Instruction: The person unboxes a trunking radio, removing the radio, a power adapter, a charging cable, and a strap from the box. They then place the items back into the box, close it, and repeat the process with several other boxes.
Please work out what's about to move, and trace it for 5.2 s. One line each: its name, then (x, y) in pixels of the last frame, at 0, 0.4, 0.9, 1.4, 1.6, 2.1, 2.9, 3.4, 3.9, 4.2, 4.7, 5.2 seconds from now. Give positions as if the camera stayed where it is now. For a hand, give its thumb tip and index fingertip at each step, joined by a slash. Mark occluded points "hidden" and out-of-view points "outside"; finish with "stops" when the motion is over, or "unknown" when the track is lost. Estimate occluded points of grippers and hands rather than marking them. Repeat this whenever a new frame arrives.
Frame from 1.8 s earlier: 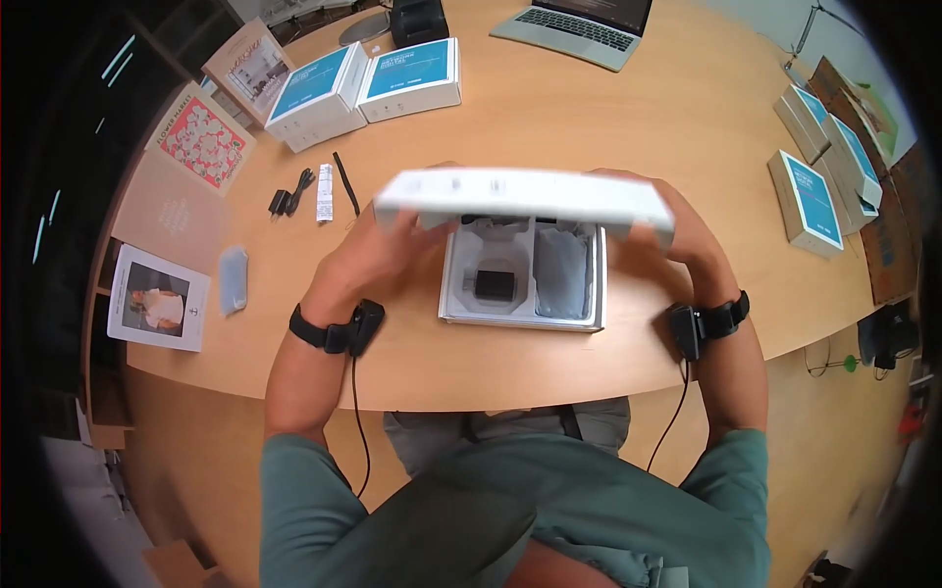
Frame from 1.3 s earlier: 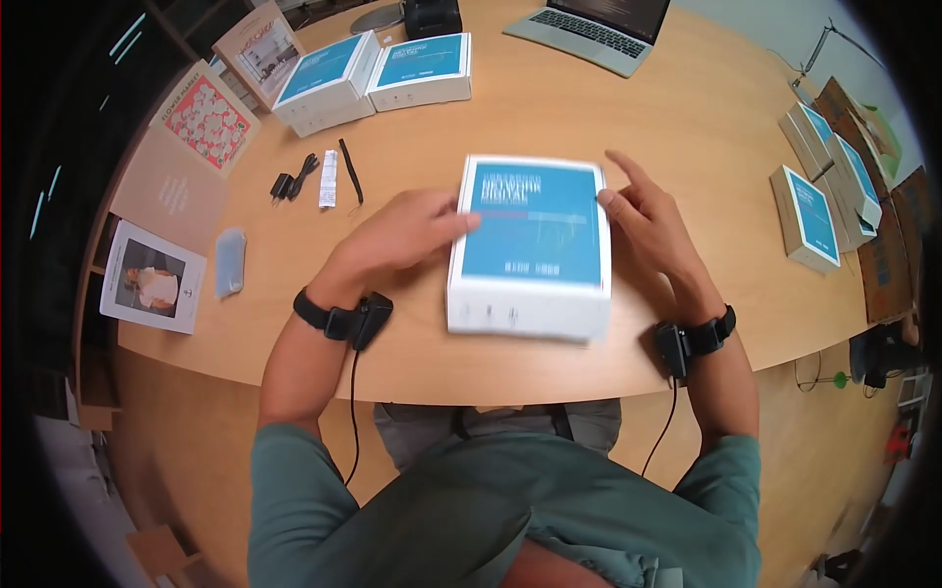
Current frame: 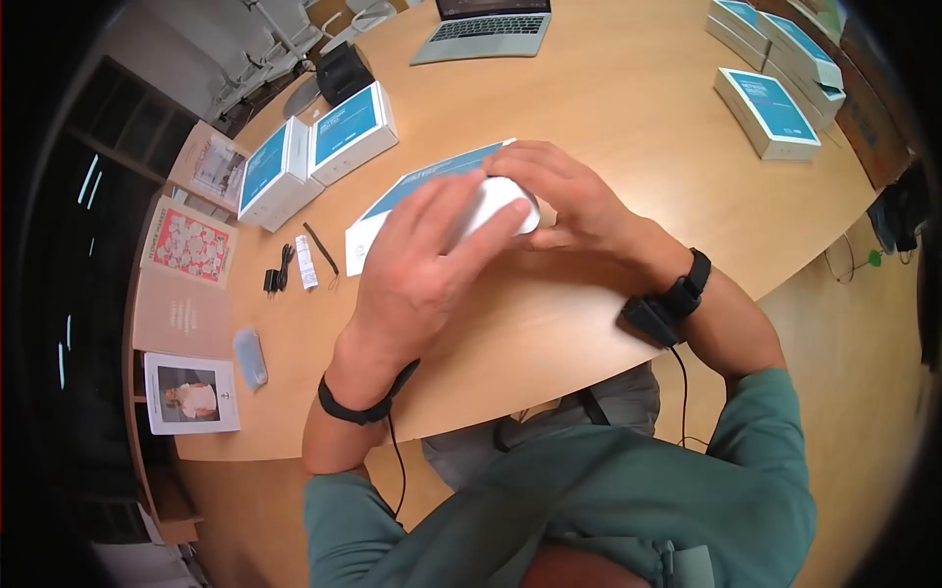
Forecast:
white and teal radio box: (434, 191) (503, 179) (496, 181) (471, 182) (465, 182) (434, 186) (436, 176) (440, 185) (415, 168) (395, 170) (312, 127) (294, 136)
left hand: (469, 245)/(497, 198) (483, 227)/(507, 201) (491, 234)/(509, 213) (493, 231)/(516, 204) (389, 223)/(397, 155) (331, 190)/(345, 174) (352, 197)/(359, 168) (417, 232)/(404, 198) (418, 185)/(404, 178) (395, 172)/(399, 174) (434, 265)/(426, 255) (433, 275)/(424, 258)
right hand: (510, 233)/(487, 168) (514, 229)/(495, 170) (513, 232)/(494, 171) (513, 224)/(492, 161) (517, 212)/(494, 152) (515, 208)/(496, 138) (518, 189)/(506, 132) (525, 221)/(504, 180) (516, 182)/(519, 145) (522, 161)/(533, 120) (400, 86)/(398, 77) (351, 99)/(360, 96)

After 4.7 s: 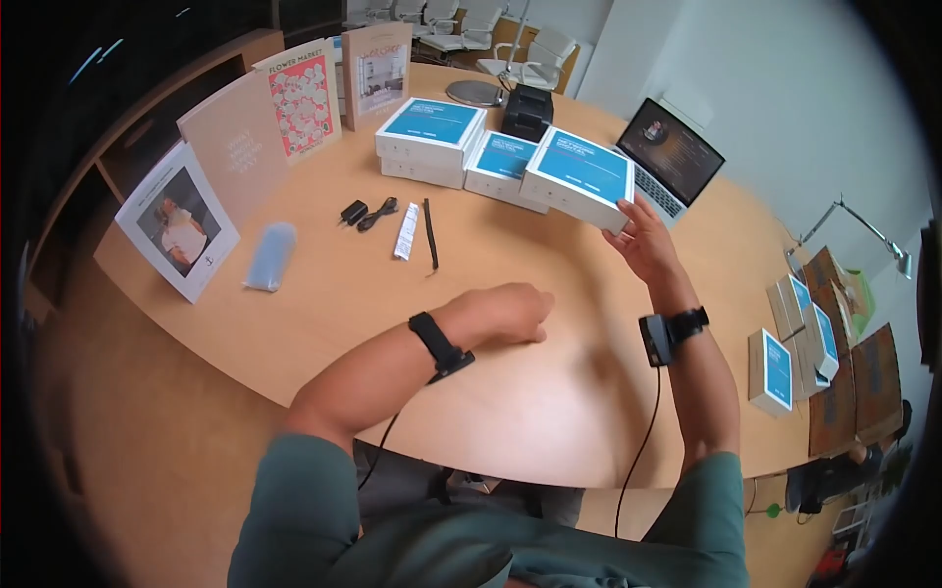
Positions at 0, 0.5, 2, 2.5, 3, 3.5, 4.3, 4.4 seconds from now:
white and teal radio box: (580, 175) (522, 144) (535, 146) stops
white and teal radio box: (771, 370) (771, 370) (600, 302) (596, 281) (607, 284) (597, 301) (567, 310) (570, 308)
left hand: (539, 335)/(533, 321) (534, 341)/(531, 322) (562, 305)/(551, 288) (565, 303)/(579, 261) (567, 307)/(572, 297) (576, 255)/(570, 246) (538, 209)/(526, 169) (543, 215)/(531, 179)
right hand: (623, 201)/(617, 188) (562, 158)/(559, 159) (636, 324)/(654, 334) (633, 298)/(635, 279) (651, 291)/(635, 281) (636, 301)/(618, 289) (611, 344)/(607, 299) (611, 336)/(609, 293)

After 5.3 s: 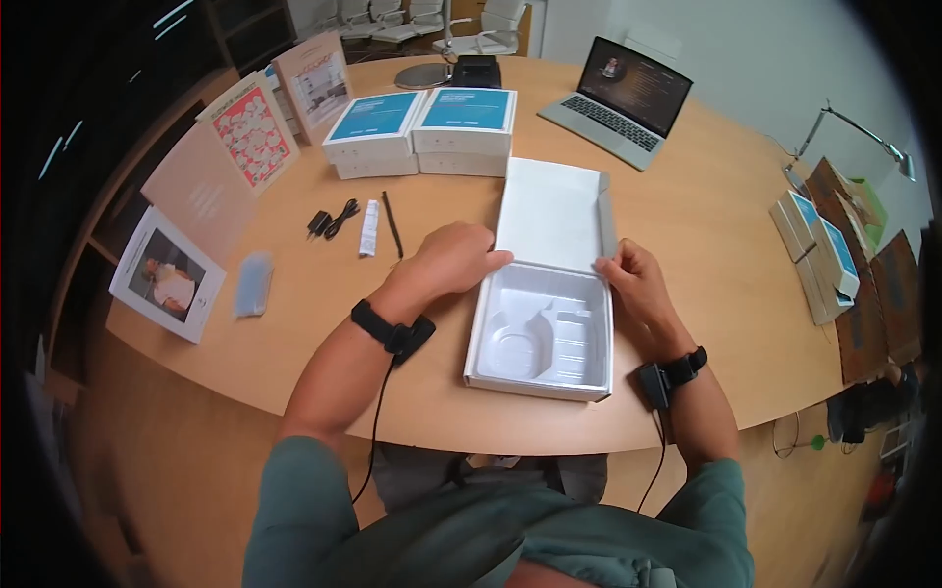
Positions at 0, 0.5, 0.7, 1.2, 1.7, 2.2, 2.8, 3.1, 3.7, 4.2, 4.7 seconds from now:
slim white plastic packet: (368, 228) (370, 234) (372, 226) (560, 265) (557, 288) (549, 299) stops
black strap: (393, 223) (393, 223) (393, 223) (393, 223) (393, 223) (422, 218) (564, 234) (560, 278) (560, 294) (553, 292) (552, 291)
coiled black cable: (341, 218) (341, 218) (341, 218) (341, 218) (341, 218) (341, 218) (341, 218) (341, 218) (341, 218) (380, 203) (435, 186)
left hand: (507, 258)/(476, 263) (383, 206)/(367, 212) (371, 228)/(357, 228) (534, 264)/(529, 255) (527, 282)/(530, 276) (398, 251)/(381, 245) (492, 252)/(491, 245) (528, 277)/(527, 270) (524, 304)/(527, 300) (368, 194)/(366, 186) (425, 207)/(423, 195)
right hand: (597, 262)/(611, 273) (615, 247)/(617, 252) (630, 236)/(625, 239) (601, 269)/(596, 255) (581, 302)/(582, 297) (584, 287)/(586, 285) (602, 262)/(611, 237) (586, 289)/(582, 278) (583, 307)/(580, 303) (589, 293)/(584, 289) (586, 297)/(579, 290)

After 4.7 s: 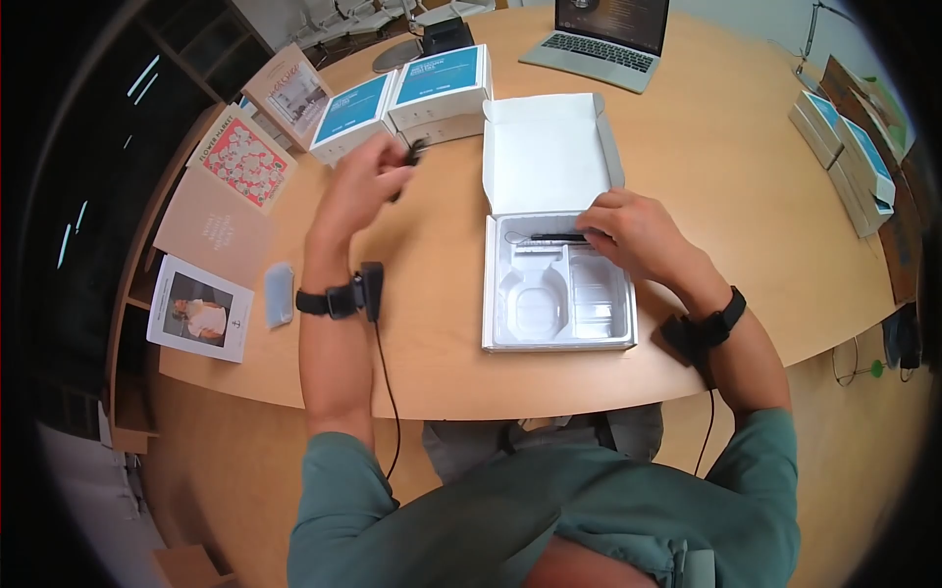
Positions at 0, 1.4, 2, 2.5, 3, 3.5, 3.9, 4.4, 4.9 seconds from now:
white and teal radio box: (556, 231) (556, 231) (556, 231) (556, 231) (556, 231) (565, 211) (564, 210) (565, 225) (560, 215)
coiled black cable: (411, 159) (560, 232) stops
black power adapter: hidden (368, 187) (535, 296) stops
radio in translucent bag: (278, 294) (278, 294) (278, 294) (283, 300) (384, 254) (628, 286) (604, 303) (595, 277) (595, 277)
left hand: (406, 182)/(402, 171) (373, 205)/(367, 187) (510, 285)/(514, 259) (299, 293)/(286, 274) (397, 254)/(378, 218) (642, 269)/(623, 235) (627, 285)/(594, 257) (489, 153)/(480, 143) (480, 156)/(496, 151)
right hand: (594, 236)/(586, 231) (594, 219)/(588, 208) (603, 207)/(596, 198) (606, 205)/(599, 197) (630, 167)/(642, 138) (606, 192)/(621, 146) (611, 192)/(622, 144) (615, 173)/(619, 146) (616, 188)/(607, 146)

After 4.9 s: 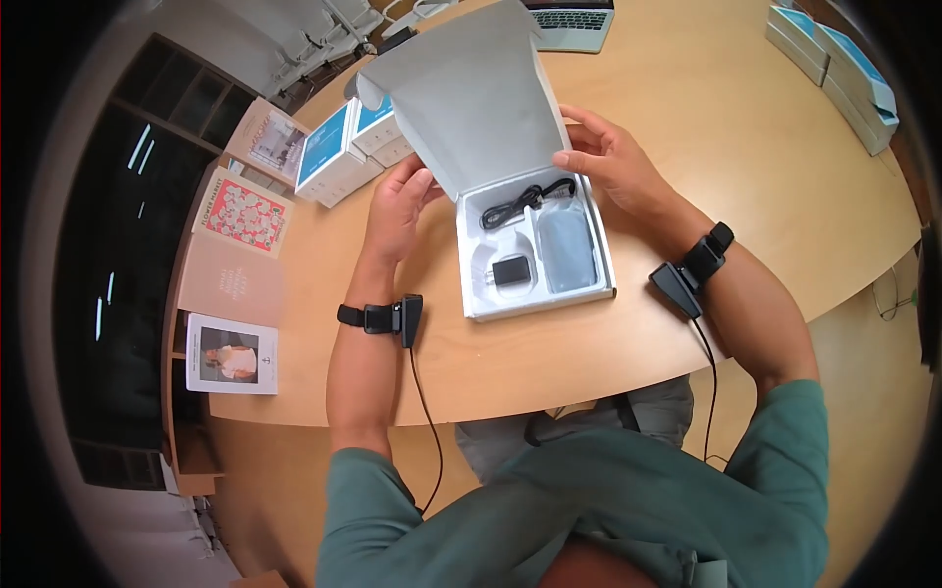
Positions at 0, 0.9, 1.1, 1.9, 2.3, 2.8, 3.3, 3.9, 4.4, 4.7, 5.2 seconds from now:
white and teal radio box: (515, 198) (516, 214) (517, 215) (518, 217) (533, 254) (534, 238) (525, 204) (499, 201) (528, 194) (500, 190) (478, 190)
left hand: (420, 164)/(440, 153) (447, 221)/(431, 184) (450, 224)/(431, 183) (446, 224)/(431, 185) (449, 259)/(455, 222) (476, 251)/(475, 235) (443, 197)/(435, 172) (511, 274)/(529, 258) (495, 252)/(524, 200) (458, 229)/(467, 168) (426, 224)/(415, 157)
right hand: (556, 157)/(544, 116) (584, 187)/(545, 152) (587, 191)/(546, 156) (573, 199)/(546, 158) (575, 188)/(552, 167) (559, 165)/(559, 158) (577, 135)/(570, 143) (558, 138)/(550, 151) (566, 136)/(561, 157) (570, 147)/(564, 116) (534, 213)/(499, 154)

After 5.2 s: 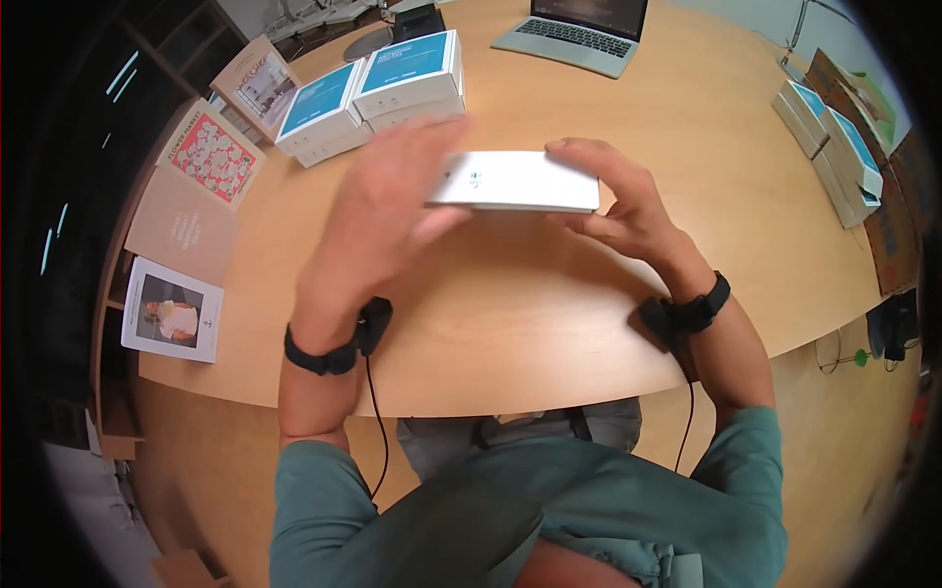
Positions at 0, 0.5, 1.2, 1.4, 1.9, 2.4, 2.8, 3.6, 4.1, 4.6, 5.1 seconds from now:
white and teal radio box: (508, 179) (506, 169) (508, 163) (502, 177) (497, 179) (503, 165) (518, 140) (401, 46) (357, 64) (343, 58) (343, 58)
left hand: (451, 201)/(469, 127) (393, 153)/(407, 132) (420, 180)/(426, 144) (432, 201)/(438, 153) (444, 230)/(449, 177) (448, 214)/(454, 163) (469, 185)/(471, 150) (336, 82)/(341, 75) (304, 81)/(294, 81) (502, 185)/(503, 203) (483, 173)/(481, 197)
right hand: (560, 216)/(549, 150) (563, 207)/(561, 132) (565, 200)/(562, 131) (567, 213)/(553, 152) (562, 251)/(530, 196) (565, 214)/(563, 154) (574, 179)/(567, 145) (580, 164)/(564, 156) (566, 179)/(556, 177) (571, 175)/(565, 185) (565, 175)/(581, 198)

